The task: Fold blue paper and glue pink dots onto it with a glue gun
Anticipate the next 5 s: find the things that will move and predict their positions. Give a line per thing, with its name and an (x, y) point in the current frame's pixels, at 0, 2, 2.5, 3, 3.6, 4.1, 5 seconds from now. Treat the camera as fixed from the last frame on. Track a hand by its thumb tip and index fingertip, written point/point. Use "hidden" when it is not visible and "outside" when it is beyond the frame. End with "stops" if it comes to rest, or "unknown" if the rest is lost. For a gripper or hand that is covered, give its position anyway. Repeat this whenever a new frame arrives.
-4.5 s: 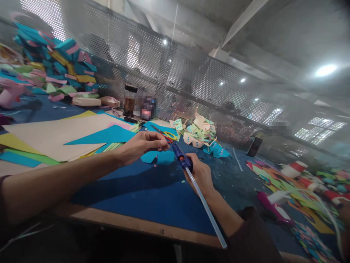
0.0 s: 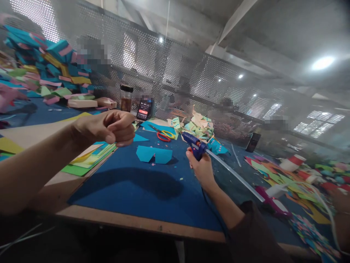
left hand: (114, 140)/(108, 130) (127, 173)/(115, 159) (127, 176)/(131, 177) (147, 165)/(158, 170) (171, 167)/(181, 160) (167, 164)/(179, 164) (127, 194)/(149, 195)
right hand: (188, 150)/(187, 149) (185, 153)/(184, 151) (184, 153)/(184, 151) (184, 152)/(185, 152) (181, 150)/(180, 154) (192, 145)/(193, 149) (187, 149)/(186, 151)

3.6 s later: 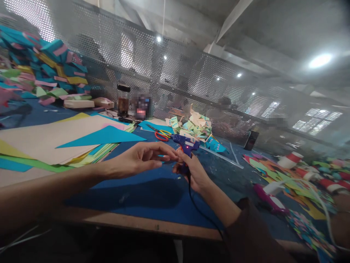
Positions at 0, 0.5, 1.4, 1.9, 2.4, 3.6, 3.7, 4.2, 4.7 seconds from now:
blue hot glue gun: (187, 144) (198, 139) (192, 142) (192, 142) (189, 144) (181, 152) (179, 153) (174, 156) (173, 156)
left hand: (167, 166)/(177, 159) (163, 164)/(175, 163) (124, 194)/(146, 195) unknown
right hand: (178, 149)/(177, 153) (189, 144)/(190, 148) (183, 148)/(183, 150) (182, 149)/(182, 151) (180, 151)/(179, 153) (179, 159)/(178, 153) (181, 160)/(179, 152) (181, 161)/(178, 153) (182, 158)/(179, 152)

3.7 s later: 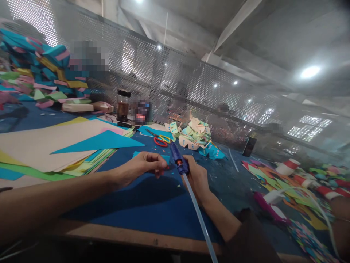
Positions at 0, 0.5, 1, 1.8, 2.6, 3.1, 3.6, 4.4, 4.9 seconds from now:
blue hot glue gun: (179, 160) (174, 163) (173, 163) (176, 160) (173, 163) (171, 165) (172, 163) (180, 158) (180, 158)
right hand: (181, 168)/(180, 159) (181, 169)/(178, 160) (182, 165)/(180, 159) (180, 169)/(179, 160) (180, 170)/(177, 162) (181, 169)/(176, 163) (178, 171)/(176, 162) (172, 166)/(172, 164) (169, 167)/(170, 167)

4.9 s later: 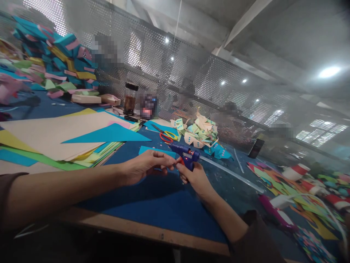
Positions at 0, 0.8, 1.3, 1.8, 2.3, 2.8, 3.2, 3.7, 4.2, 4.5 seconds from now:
blue hot glue gun: (187, 155) (184, 156) (188, 153) (188, 154) (187, 157) (186, 158) (181, 161) (177, 164) (180, 161) (180, 161)
left hand: (176, 162)/(176, 165) (175, 159)/(175, 161) (174, 158)/(174, 160) (174, 159)/(172, 162) (172, 157)/(171, 159) (171, 156)/(171, 158) (172, 157)/(168, 160) (172, 159)/(168, 162) (173, 151)/(165, 161) (173, 154)/(168, 157)
right hand: (176, 164)/(176, 164) (174, 165)/(175, 165) (177, 164)/(178, 164) (177, 164)/(178, 167) (176, 164)/(176, 166) (178, 164)/(179, 163) (185, 168)/(183, 160) (183, 168)/(182, 161) (188, 167)/(185, 159) (187, 167)/(185, 159)

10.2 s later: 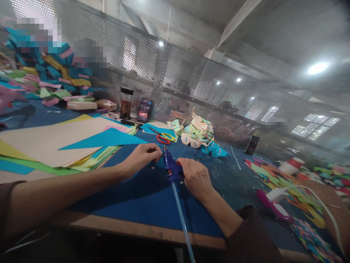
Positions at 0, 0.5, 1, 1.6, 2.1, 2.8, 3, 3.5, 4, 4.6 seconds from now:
blue hot glue gun: (171, 166) (173, 164) (172, 165) (184, 152) (181, 152) stops
left hand: (162, 156)/(160, 158) (162, 152)/(160, 157) (161, 156)/(162, 155) (168, 157)/(168, 154) (170, 158)/(167, 157) (167, 155)/(162, 156) (166, 154)/(162, 156) (168, 156)/(166, 156) (168, 157)/(164, 157) (167, 155)/(162, 156)
right hand: (183, 166)/(177, 162) (182, 168)/(178, 163) (183, 166)/(178, 161) (176, 162)/(175, 164) (173, 163)/(173, 166) stops

